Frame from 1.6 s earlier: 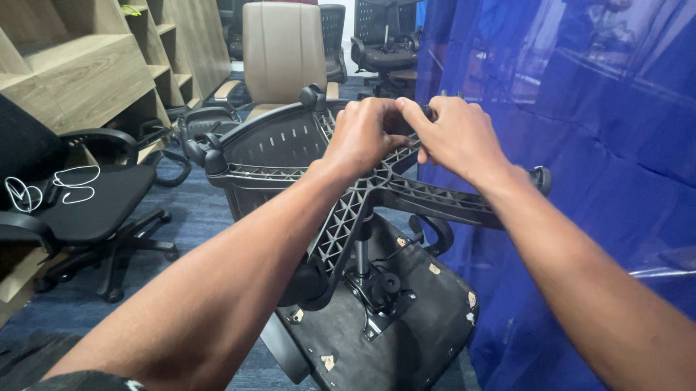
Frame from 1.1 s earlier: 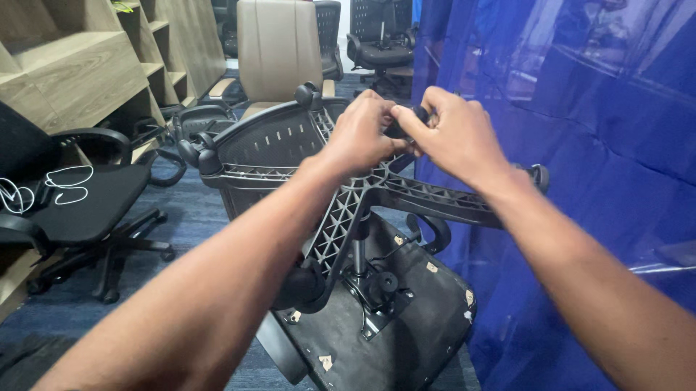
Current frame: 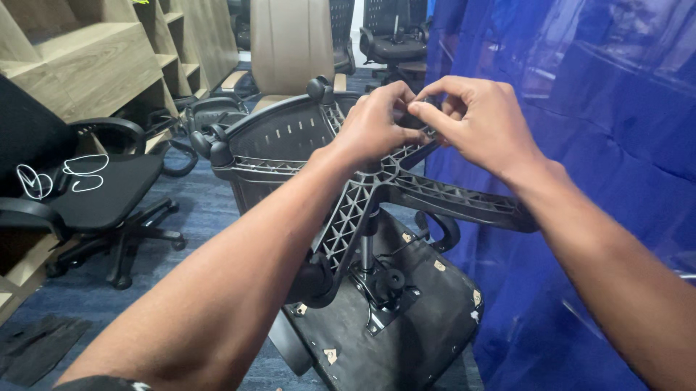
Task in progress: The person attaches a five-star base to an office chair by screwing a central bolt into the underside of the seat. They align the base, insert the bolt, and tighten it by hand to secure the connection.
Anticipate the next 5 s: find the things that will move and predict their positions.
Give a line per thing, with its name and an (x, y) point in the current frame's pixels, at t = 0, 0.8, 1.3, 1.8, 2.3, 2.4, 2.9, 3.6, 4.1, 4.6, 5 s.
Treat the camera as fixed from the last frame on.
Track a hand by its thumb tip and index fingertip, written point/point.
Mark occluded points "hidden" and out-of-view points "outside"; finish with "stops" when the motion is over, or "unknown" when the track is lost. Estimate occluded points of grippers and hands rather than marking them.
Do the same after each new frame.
black-handled screwdriver: (413, 117) (424, 120) (426, 122) (431, 122) (432, 121) (428, 123) (432, 117) (418, 124) (427, 127) (426, 112) (403, 97)
left hand: (424, 142)/(410, 110) (422, 140)/(418, 113) (425, 143)/(430, 126) (426, 148)/(424, 130) (424, 146)/(406, 122) (426, 146)/(416, 126) (421, 142)/(413, 114) (410, 147)/(405, 108) (408, 151)/(410, 138) (411, 135)/(395, 105) (409, 83)/(379, 73)
right hand: (421, 112)/(424, 104) (430, 126)/(420, 112) (422, 136)/(423, 113) (429, 133)/(429, 101) (431, 135)/(440, 105) (439, 137)/(430, 108) (425, 122)/(431, 111) (425, 140)/(416, 113) (413, 136)/(419, 102) (409, 112)/(445, 123) (390, 106)/(408, 93)

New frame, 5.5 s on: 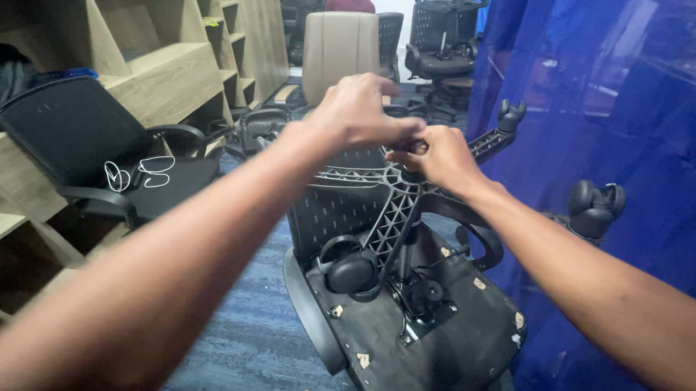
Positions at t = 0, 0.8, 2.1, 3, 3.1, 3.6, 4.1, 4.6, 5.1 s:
black-handled screwdriver: (409, 144) (407, 143) (387, 157) (405, 147) (412, 142) (480, 177) (481, 172) (471, 181) (465, 175)
left hand: (418, 126)/(396, 89) (414, 127)/(388, 142) (384, 143)/(367, 139) (392, 137)/(399, 127) (403, 137)/(411, 126) (427, 183)/(430, 159) (442, 178)/(447, 169) (464, 196)/(460, 172) (459, 194)/(457, 170)
right hand: (391, 160)/(404, 152) (402, 158)/(408, 146) (385, 170)/(400, 151) (396, 163)/(400, 137) (404, 162)/(408, 150) (454, 176)/(454, 168) (503, 188)/(502, 164) (477, 171)/(490, 204) (481, 157)/(479, 191)

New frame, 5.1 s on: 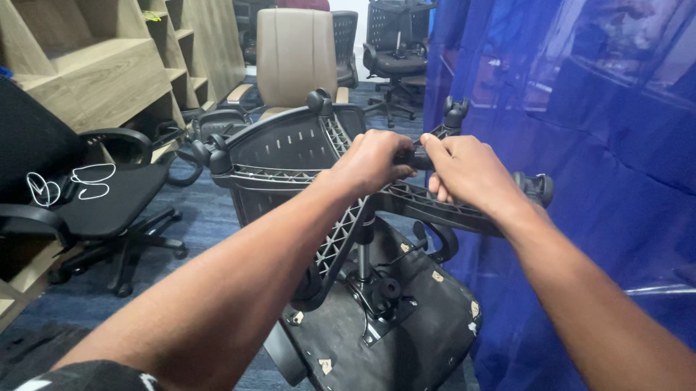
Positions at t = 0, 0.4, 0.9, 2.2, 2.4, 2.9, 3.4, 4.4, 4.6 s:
black-handled screwdriver: (413, 157) (420, 150) (430, 146) (416, 132) (412, 132) (409, 132) (417, 125) (417, 130) (414, 132)
left hand: (409, 176)/(407, 154) (408, 172)/(409, 152) (410, 164)/(420, 144) (408, 156)/(406, 120) (414, 154)/(398, 118) (414, 154)/(403, 121) (419, 144)/(409, 116) (406, 150)/(407, 123) (411, 160)/(404, 126)
right hand: (424, 139)/(425, 171) (419, 157)/(429, 144) (430, 158)/(430, 126) (416, 137)/(420, 119) (411, 119)/(432, 130) (409, 127)/(435, 123) (414, 123)/(436, 117) (417, 144)/(415, 116) (409, 135)/(434, 129)

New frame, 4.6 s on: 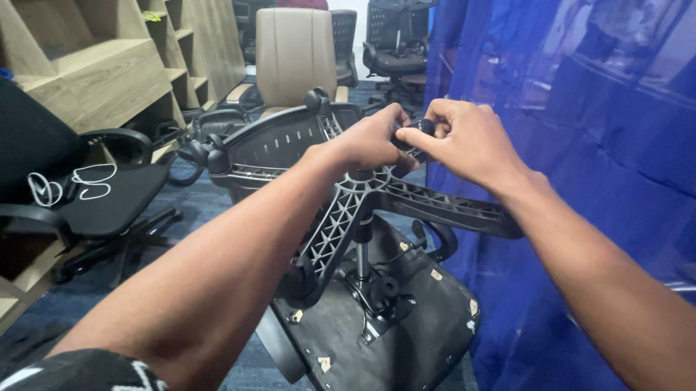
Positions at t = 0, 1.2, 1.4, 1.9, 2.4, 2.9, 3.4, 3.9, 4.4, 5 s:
black-handled screwdriver: (413, 135) (419, 152) (412, 146) (416, 135) (427, 137) (421, 122) (421, 111) (411, 127) (411, 107) (416, 115)
left hand: (410, 163)/(404, 128) (414, 171)/(414, 151) (420, 172)/(408, 135) (408, 162)/(396, 139) (420, 165)/(412, 141) (412, 151)/(409, 131) (411, 145)/(407, 127) (405, 156)/(400, 133) (407, 140)/(389, 118) (412, 144)/(400, 123)
right hand: (407, 138)/(433, 132) (417, 153)/(425, 131) (415, 133)/(430, 132) (412, 119)/(440, 145) (421, 116)/(433, 129) (415, 97)/(440, 125) (408, 108)/(431, 117) (407, 110)/(426, 120) (400, 95)/(434, 106) (408, 102)/(429, 108)

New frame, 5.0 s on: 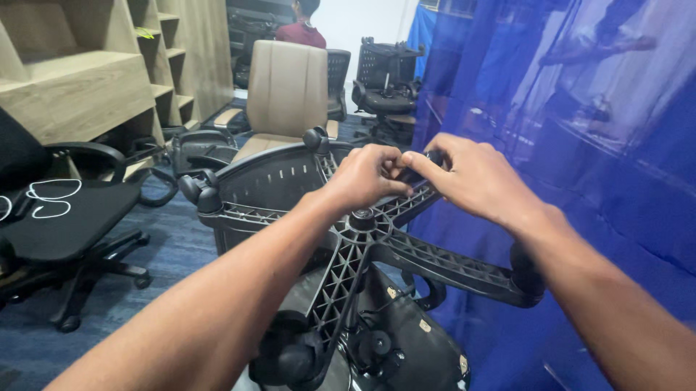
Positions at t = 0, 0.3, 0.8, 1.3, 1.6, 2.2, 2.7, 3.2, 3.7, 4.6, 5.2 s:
black-handled screwdriver: (415, 169) (411, 171) (419, 183) (436, 186) (420, 191) (413, 189) (408, 187) (410, 190) (426, 178) (392, 170) (388, 191)
left hand: (409, 196)/(397, 173) (400, 196)/(399, 172) (410, 206)/(411, 179) (421, 206)/(416, 180) (424, 212)/(413, 181) (411, 212)/(403, 179) (408, 212)/(401, 175) (408, 212)/(403, 180) (406, 202)/(405, 181) (389, 207)/(383, 194) (390, 224)/(369, 215)
right hand: (411, 161)/(430, 166) (411, 172)/(421, 171) (410, 193)/(414, 178) (426, 200)/(439, 174) (424, 173)/(438, 198) (405, 179)/(428, 206) (406, 174)/(421, 204) (408, 188)/(419, 205) (425, 172)/(430, 183) (390, 156)/(404, 171) (383, 180)/(395, 192)

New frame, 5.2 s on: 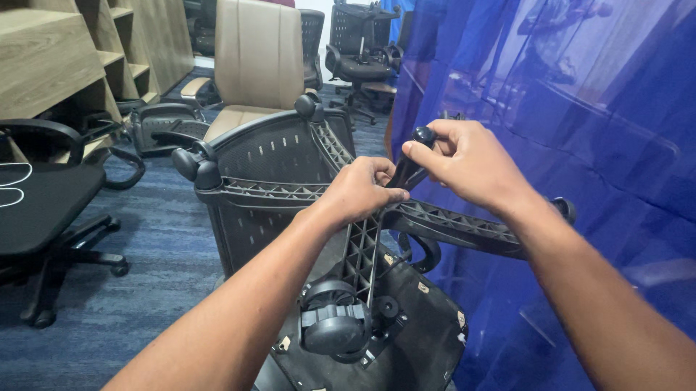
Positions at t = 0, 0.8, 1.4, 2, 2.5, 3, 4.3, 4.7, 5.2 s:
black-handled screwdriver: (409, 162) (402, 151) (387, 149) (385, 160) (391, 161) (386, 155) (394, 152) (395, 151) (391, 154)
left hand: (409, 197)/(386, 188) (406, 181)/(396, 151) (388, 168)/(386, 135) (404, 143)/(399, 129) (406, 142)/(400, 134) (401, 142)/(385, 134) (401, 135)/(406, 131) (411, 134)/(403, 120) (409, 140)/(400, 128)
right hand: (409, 150)/(420, 163) (393, 134)/(421, 137) (396, 144)/(390, 122) (366, 189)/(366, 186) (368, 190)/(365, 184) (366, 180)/(381, 171) (374, 176)/(379, 152) (369, 169)/(392, 156) (373, 177)/(377, 164)

